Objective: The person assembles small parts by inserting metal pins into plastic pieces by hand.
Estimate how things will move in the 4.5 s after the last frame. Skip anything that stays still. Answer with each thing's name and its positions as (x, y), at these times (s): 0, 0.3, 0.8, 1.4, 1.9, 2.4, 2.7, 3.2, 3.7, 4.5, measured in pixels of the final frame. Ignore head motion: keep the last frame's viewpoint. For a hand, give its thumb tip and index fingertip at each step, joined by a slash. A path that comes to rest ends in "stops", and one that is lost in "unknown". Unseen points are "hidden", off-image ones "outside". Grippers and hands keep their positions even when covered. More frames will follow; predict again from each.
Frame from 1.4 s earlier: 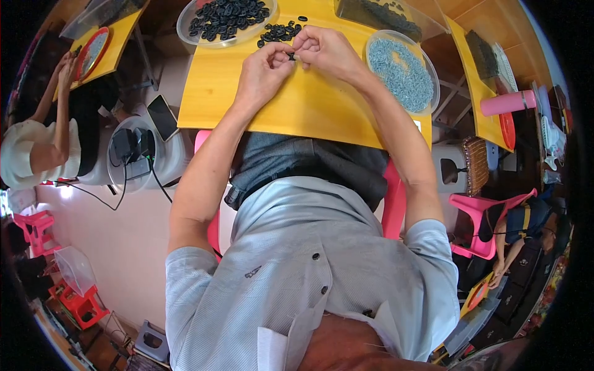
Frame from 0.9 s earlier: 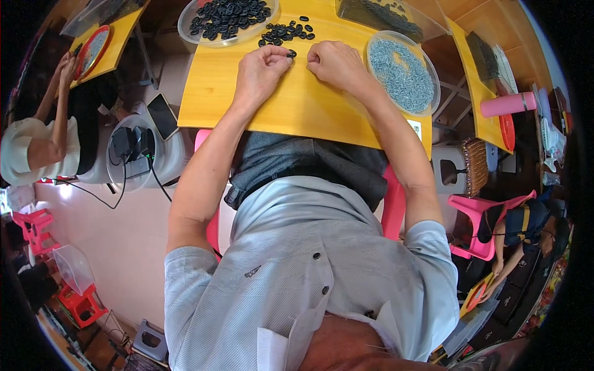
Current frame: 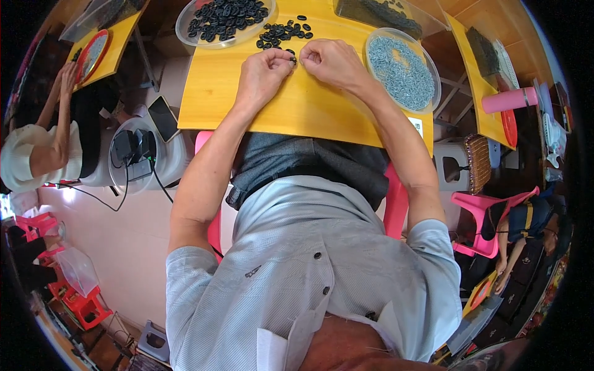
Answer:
black oval plastic piece: (293, 60) (294, 60) (292, 59) (291, 56) (292, 57) (264, 42) (272, 44) (289, 53) (292, 57) (293, 60)
black oval plastic piece: (291, 52) (291, 52) (291, 52) (291, 52) (291, 52) (291, 52) (291, 53) (302, 56) stops
left hand: (290, 63)/(291, 59) (290, 64)/(290, 60) (290, 62)/(291, 60) (291, 61)/(291, 56) (292, 59)/(290, 56) (259, 40)/(260, 38) (267, 41)/(268, 39) (285, 52)/(286, 49) (290, 58)/(288, 54) (291, 59)/(289, 56)
right hand: (307, 60)/(308, 56) (308, 60)/(308, 57) (303, 58)/(301, 57) (301, 57)/(302, 57) (300, 56)/(299, 60) (302, 45)/(300, 43) (294, 53)/(296, 49) (304, 59)/(303, 56) (308, 53)/(303, 51) (309, 53)/(304, 51)

